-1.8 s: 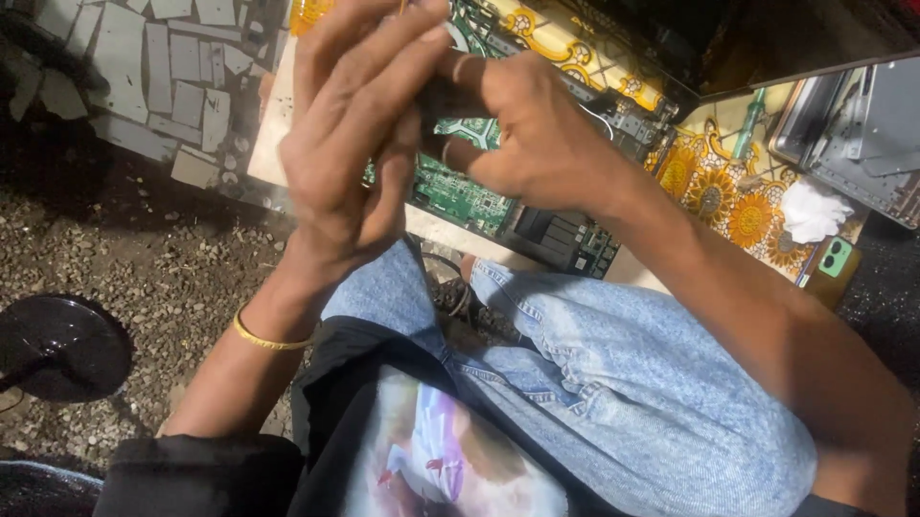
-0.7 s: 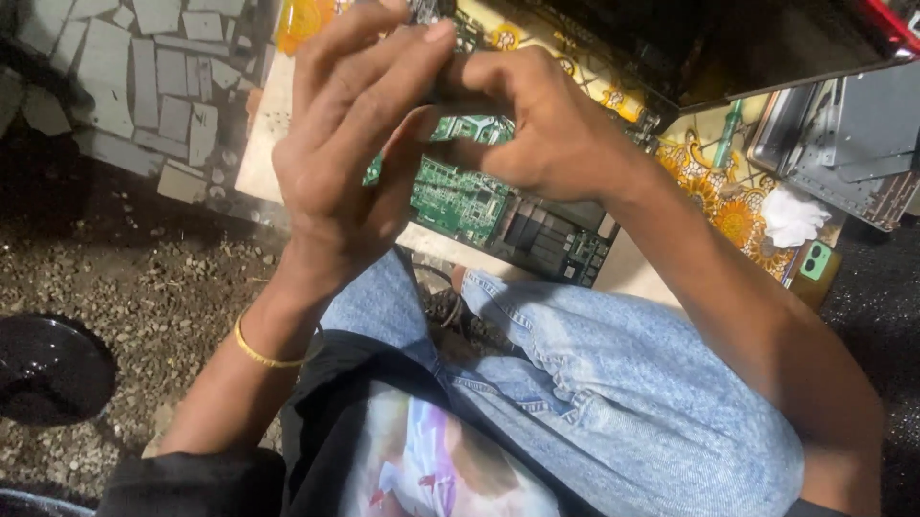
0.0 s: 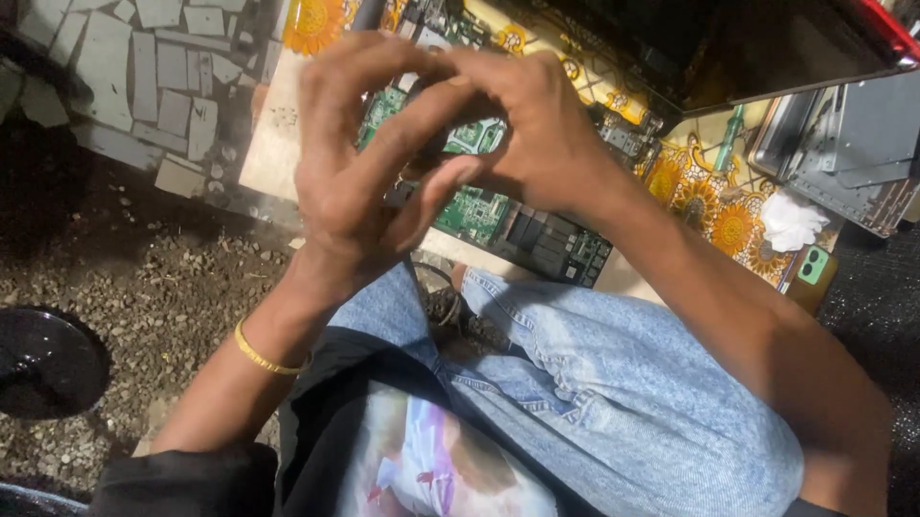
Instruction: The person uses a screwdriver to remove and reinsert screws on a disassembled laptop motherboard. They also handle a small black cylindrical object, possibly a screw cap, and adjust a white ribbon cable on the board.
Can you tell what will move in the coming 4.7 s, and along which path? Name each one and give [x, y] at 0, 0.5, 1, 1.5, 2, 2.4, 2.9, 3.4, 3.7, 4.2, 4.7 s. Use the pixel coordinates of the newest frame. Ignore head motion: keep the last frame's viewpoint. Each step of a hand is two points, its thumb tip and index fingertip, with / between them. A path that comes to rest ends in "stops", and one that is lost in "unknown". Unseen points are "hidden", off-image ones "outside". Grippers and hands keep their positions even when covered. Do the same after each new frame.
blue and black screwdriver: [436, 132] [434, 135] [432, 137] [432, 136] [432, 134] [411, 149] [422, 136] [422, 133] [424, 144] [412, 117] [421, 104]
left hand: [482, 158]/[457, 85] [416, 123]/[434, 58] [466, 142]/[456, 75] [462, 141]/[478, 105] [445, 127]/[446, 90] [500, 130]/[408, 127] [438, 137]/[434, 82] [438, 135]/[434, 83] [507, 138]/[427, 105] [449, 121]/[444, 83] [462, 129]/[397, 115]
right hand: [401, 163]/[412, 94] [416, 179]/[400, 142] [390, 162]/[438, 119] [410, 187]/[418, 105] [426, 158]/[424, 138] [430, 170]/[405, 103] [409, 168]/[412, 99] [419, 162]/[413, 101] [427, 165]/[413, 117] [436, 153]/[450, 82] [403, 158]/[438, 86]

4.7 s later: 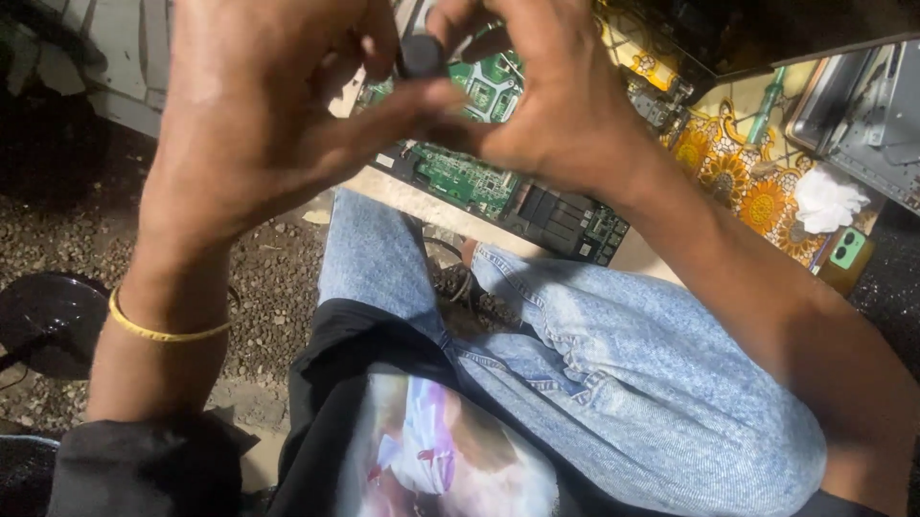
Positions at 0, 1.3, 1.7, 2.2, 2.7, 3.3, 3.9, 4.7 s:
blue and black screwdriver: [420, 59] [409, 74] [390, 40] [409, 57] [417, 66] [469, 87] [538, 86] [524, 96]
left hand: [465, 88]/[394, 72] [448, 110]/[431, 62] [444, 81]/[386, 47] [452, 84]/[394, 64] [445, 91]/[412, 63] [514, 109]/[447, 82] [579, 102]/[520, 77] [563, 110]/[494, 94]
right hand: [403, 122]/[439, 40] [427, 127]/[425, 20] [417, 144]/[399, 25] [415, 118]/[414, 78] [414, 115]/[423, 94] [471, 124]/[494, 129] [529, 115]/[567, 117] [511, 128]/[553, 133]

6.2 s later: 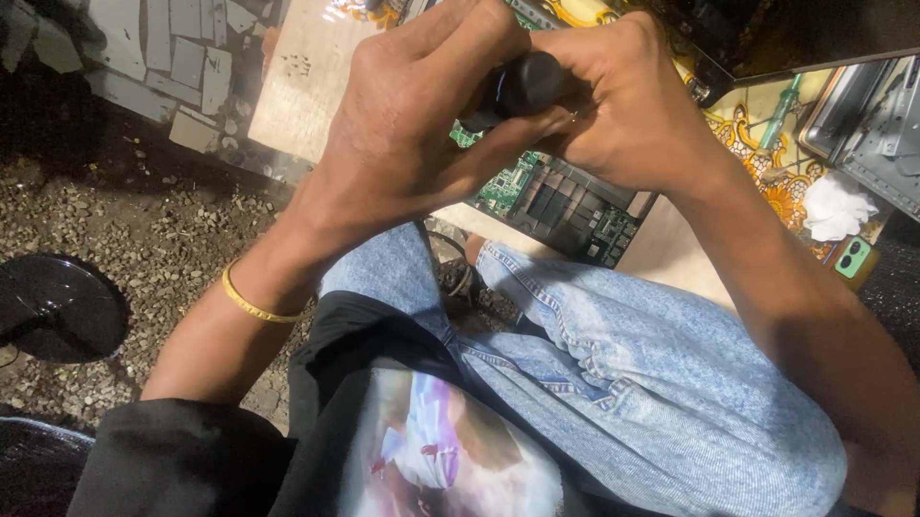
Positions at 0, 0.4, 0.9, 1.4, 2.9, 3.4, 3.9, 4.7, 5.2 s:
blue and black screwdriver: [523, 86] [519, 87] [515, 82] [464, 88] [432, 70] [447, 73] [444, 73] [490, 123] [507, 119]
left hand: [567, 106]/[498, 83] [559, 108]/[488, 88] [556, 104]/[488, 84] [554, 144]/[447, 63] [454, 94]/[437, 61] [483, 96]/[437, 77] [471, 91]/[435, 76] [528, 149]/[494, 108] [552, 147]/[495, 103]
right hand: [523, 114]/[563, 124] [494, 122]/[543, 127] [505, 113]/[543, 125] [435, 151]/[459, 71] [454, 122]/[450, 7] [448, 132]/[442, 98] [445, 129]/[442, 95] [471, 148]/[480, 125] [503, 136]/[509, 135]

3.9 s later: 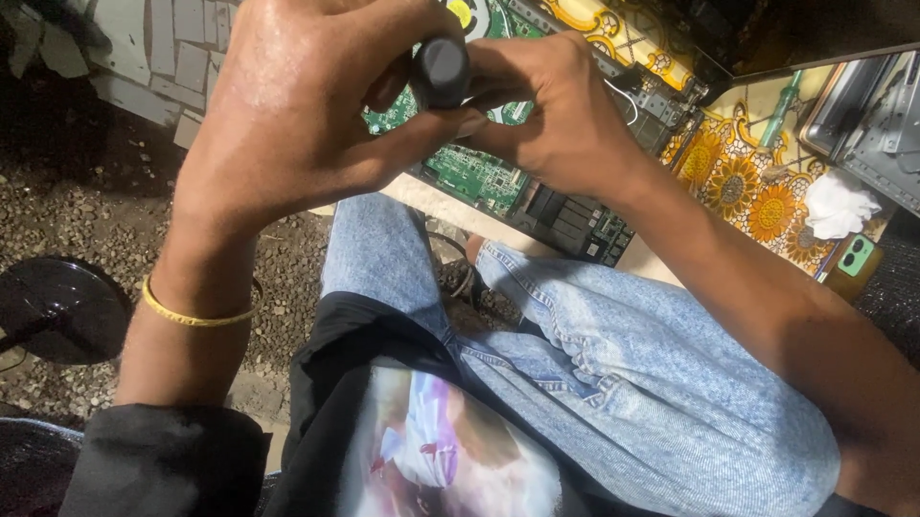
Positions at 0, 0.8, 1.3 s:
blue and black screwdriver: [440, 72] [486, 121] [503, 117]
left hand: [466, 89]/[430, 75] [523, 147]/[488, 105] [548, 145]/[490, 101]
right hand: [442, 128]/[439, 94] [468, 146]/[477, 123] [500, 134]/[507, 134]

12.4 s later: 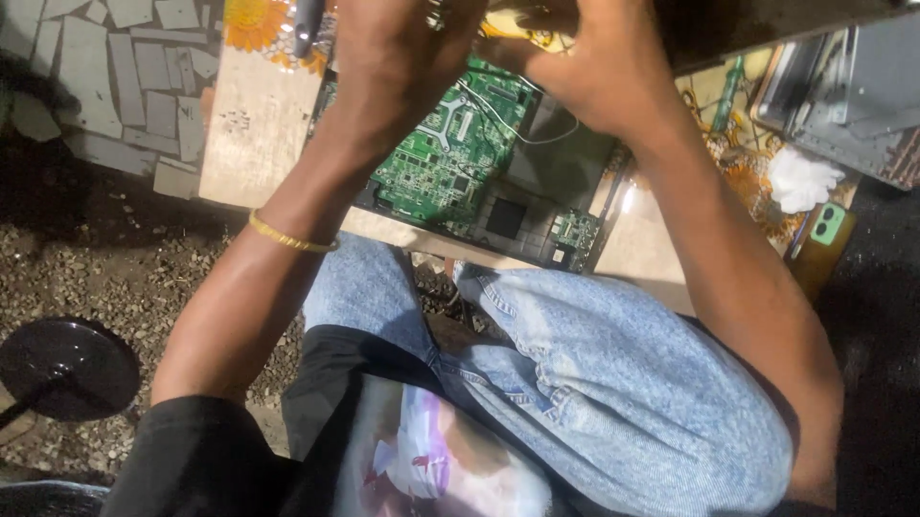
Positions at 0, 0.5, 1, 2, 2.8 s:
blue and black screwdriver: hidden [288, 44] [245, 55] [296, 123] [337, 139]
right hand: [505, 46]/[534, 3] [687, 209]/[696, 204] [742, 179]/[741, 175] [646, 83]/[638, 118] [651, 69]/[645, 112]

